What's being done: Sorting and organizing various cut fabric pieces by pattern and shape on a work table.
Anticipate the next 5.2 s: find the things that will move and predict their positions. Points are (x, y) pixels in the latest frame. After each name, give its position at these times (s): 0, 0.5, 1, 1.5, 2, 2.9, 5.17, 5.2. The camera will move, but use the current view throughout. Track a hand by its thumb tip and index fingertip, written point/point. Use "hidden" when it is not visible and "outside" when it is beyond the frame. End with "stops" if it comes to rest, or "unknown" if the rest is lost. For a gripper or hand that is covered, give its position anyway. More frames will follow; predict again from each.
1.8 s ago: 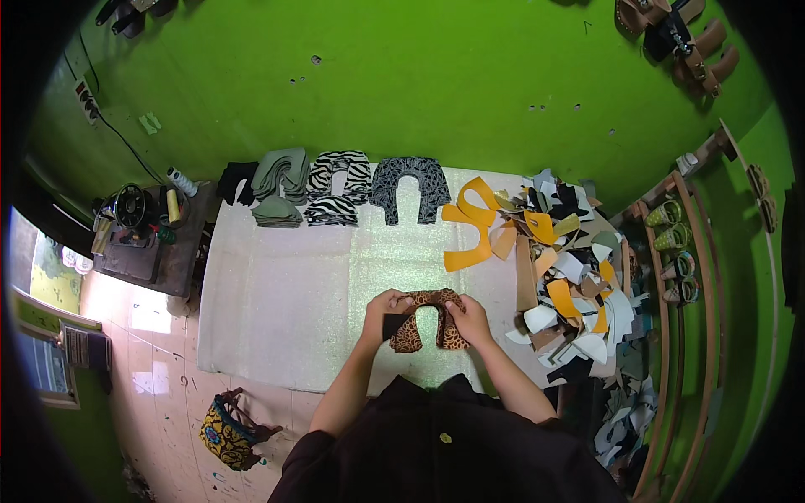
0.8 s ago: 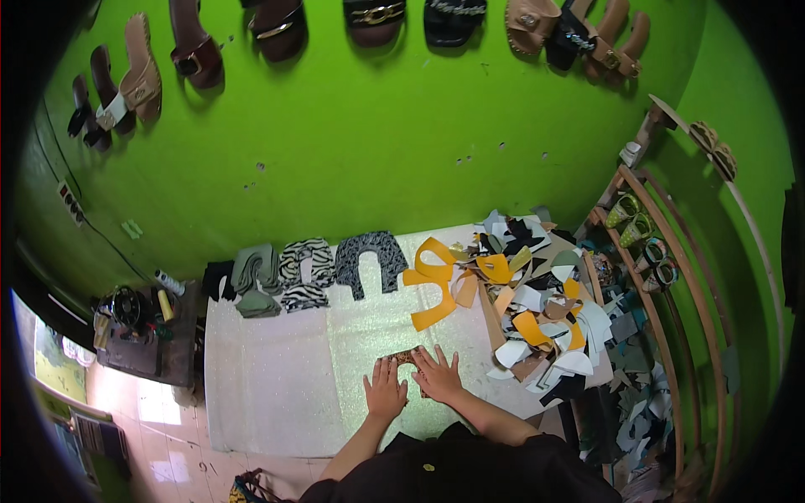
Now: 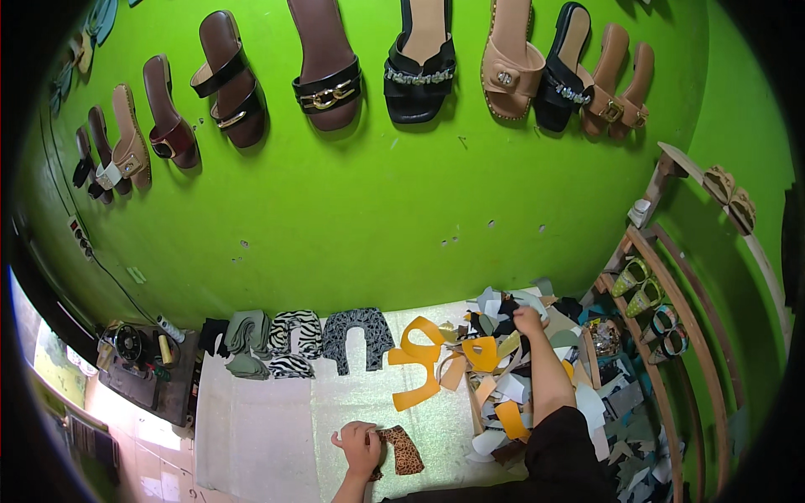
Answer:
black fabric cutout: (508, 306) (461, 353) (389, 465) (349, 475) (342, 463) (328, 468) (216, 329) (216, 329)
left hand: (374, 434)/(374, 430) (398, 426)/(378, 408) (378, 458)/(376, 453) (343, 471)/(340, 466) (298, 467)/(293, 461) (287, 468)/(290, 464) (324, 452)/(322, 432) (335, 457)/(334, 438)
right hand: (516, 314)/(513, 315) (474, 354)/(471, 326) (389, 469)/(389, 458) (360, 485)/(356, 448) (381, 467)/(375, 458) (359, 460)/(355, 447) (378, 432)/(383, 413) (394, 429)/(401, 408)

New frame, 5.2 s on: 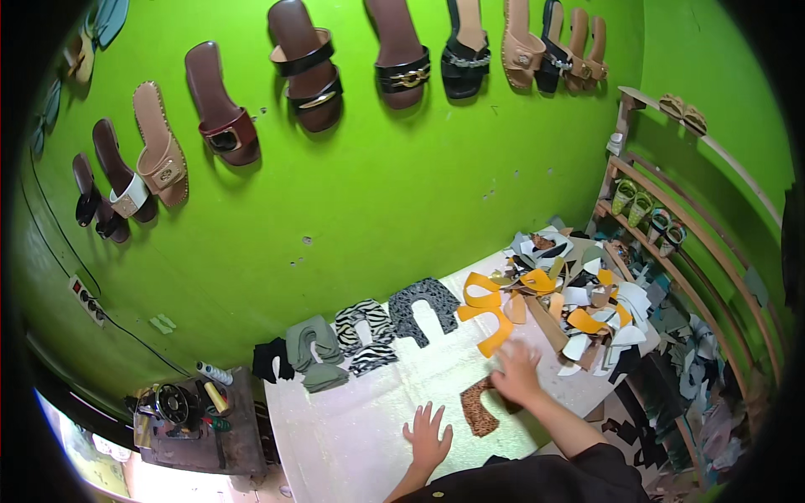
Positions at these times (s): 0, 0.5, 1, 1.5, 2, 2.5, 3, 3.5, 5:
left hand: (450, 428)/(443, 409) (544, 362)/(544, 339) (574, 344)/(562, 337) (574, 365)/(574, 347) (562, 355)/(553, 348) (564, 342)/(556, 333) (575, 350)/(565, 338) (558, 326)/(554, 324) (544, 341)/(537, 344)
right hand: (498, 371)/(497, 350) (565, 332)/(563, 331) (576, 306)/(574, 299) (567, 315)/(564, 306) (601, 289)/(596, 282) (588, 283)/(587, 260) (565, 316)/(550, 293) (592, 297)/(587, 282) unknown

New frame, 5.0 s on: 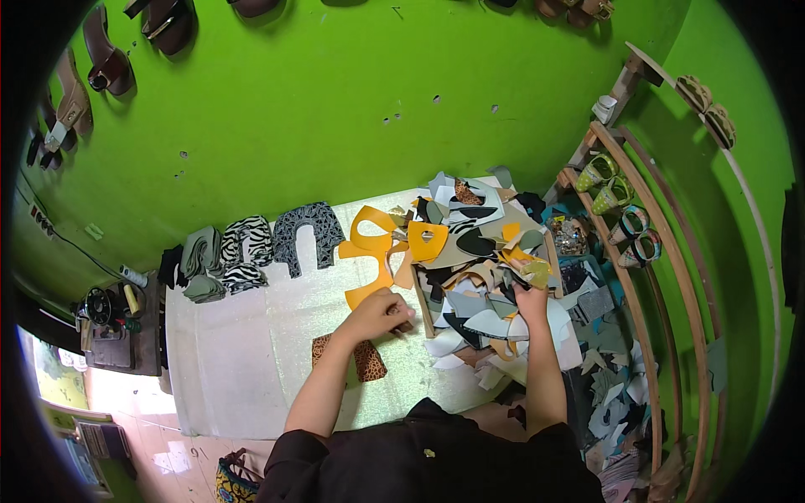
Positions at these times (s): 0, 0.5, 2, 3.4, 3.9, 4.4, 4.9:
leopard-print cutout with dark backing: hidden hidden hidden hidden hidden (534, 249) (462, 353)
tan curved fabric cutout: hidden hidden hidden (458, 247) (445, 241) (460, 275) (452, 290)
left hand: (408, 315)/(402, 314) (440, 273)/(440, 266) (427, 287)/(433, 264) (462, 292)/(461, 284) (461, 289)/(467, 264) (446, 291)/(448, 269) (446, 375)/(446, 364)

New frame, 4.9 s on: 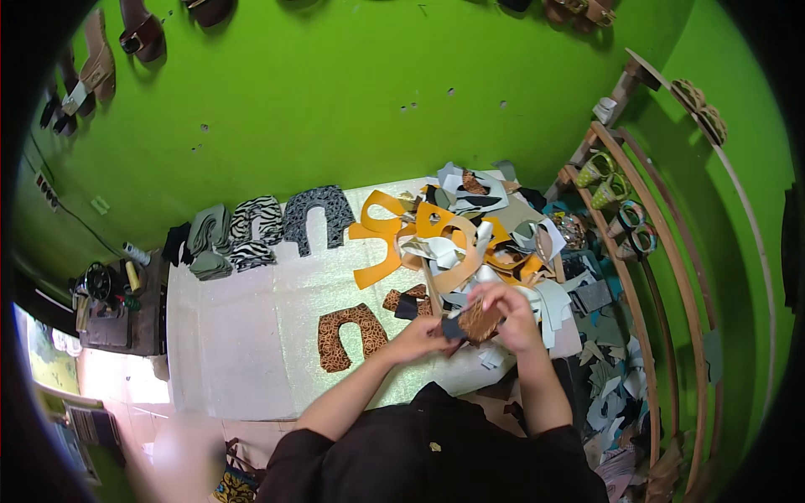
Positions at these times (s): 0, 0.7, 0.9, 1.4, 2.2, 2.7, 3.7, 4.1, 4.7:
leopard-print cutout with dark backing: (473, 323) (360, 350) (336, 347) (323, 339) (356, 341) (343, 363) (341, 319) stops
left hand: (456, 347)/(456, 338) (363, 352)/(358, 351) (328, 346)/(326, 347) (318, 345)/(316, 346) (339, 319)/(340, 319) (353, 334)/(345, 324) (334, 327)/(327, 334) (351, 340)/(344, 319) (322, 340)/(324, 334)
right hand: (487, 309)/(487, 309) (374, 356)/(364, 344) (376, 351)/(365, 345) (372, 331)/(366, 325) (372, 356)/(375, 363) (347, 344)/(347, 327) (370, 312)/(376, 313) (362, 337)/(360, 320) (406, 315)/(401, 301)

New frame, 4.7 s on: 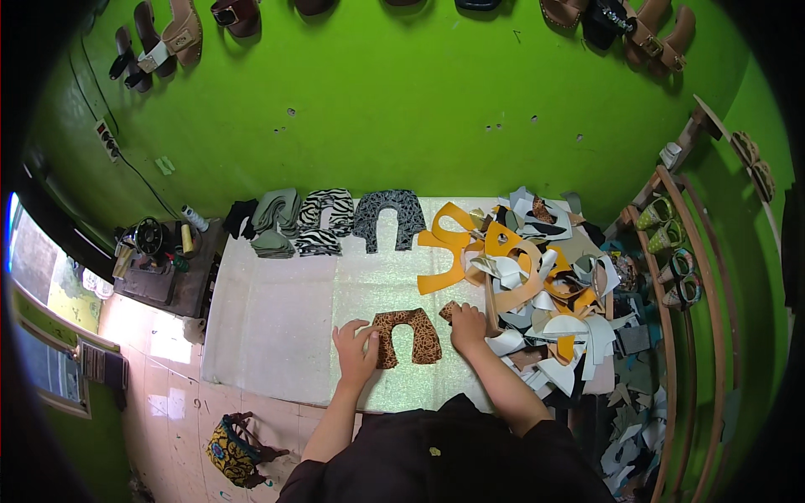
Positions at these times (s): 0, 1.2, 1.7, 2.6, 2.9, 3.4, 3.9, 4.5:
leopard-print cutout with dark backing: (452, 313) (439, 354) (435, 355) (440, 346) (438, 353) (428, 356) (412, 345) (405, 375)
left hand: (375, 336)/(377, 330) (426, 356)/(420, 349) (425, 372)/(424, 335) (426, 387)/(416, 360) (432, 357)/(429, 351) (401, 356)/(417, 331) (401, 356)/(384, 358) (370, 359)/(373, 361)
right hand: (457, 327)/(455, 313) (468, 379)/(456, 341) (462, 349)/(450, 339) (468, 331)/(469, 329) (442, 354)/(453, 350) (448, 352)/(451, 343) (438, 334)/(438, 328) (445, 384)/(440, 386)

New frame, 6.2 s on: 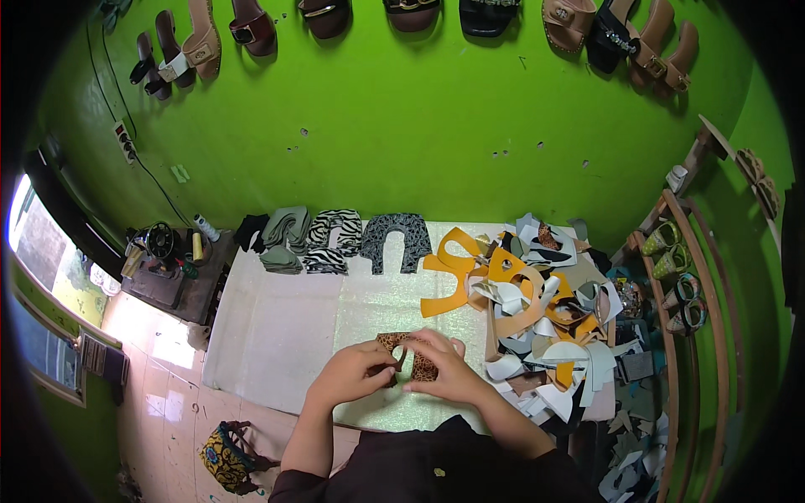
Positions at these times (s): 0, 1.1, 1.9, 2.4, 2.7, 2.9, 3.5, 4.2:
leopard-print U-shaped fabric stack: (402, 340) (398, 336) (425, 347) stops
leopard-print cutout with dark backing: (407, 356) (395, 331) (425, 347) stops
tan curved fabric cutout: (531, 313) (531, 313) (531, 313) (531, 313) (531, 313) (531, 313) (536, 298) hidden
left hand: (391, 371)/(392, 362) (387, 347)/(373, 328) (393, 358)/(385, 337) (399, 354)/(390, 332) (415, 356)/(410, 329) (426, 358)/(419, 330) (506, 332)/(504, 299) (519, 357)/(528, 337)
right hand: (411, 377)/(415, 350) (416, 349)/(427, 333) (406, 370)/(414, 346) (447, 389)/(447, 370) (480, 380)/(491, 363) (511, 344)/(517, 320) (553, 339)/(544, 337) (561, 319)/(550, 308)

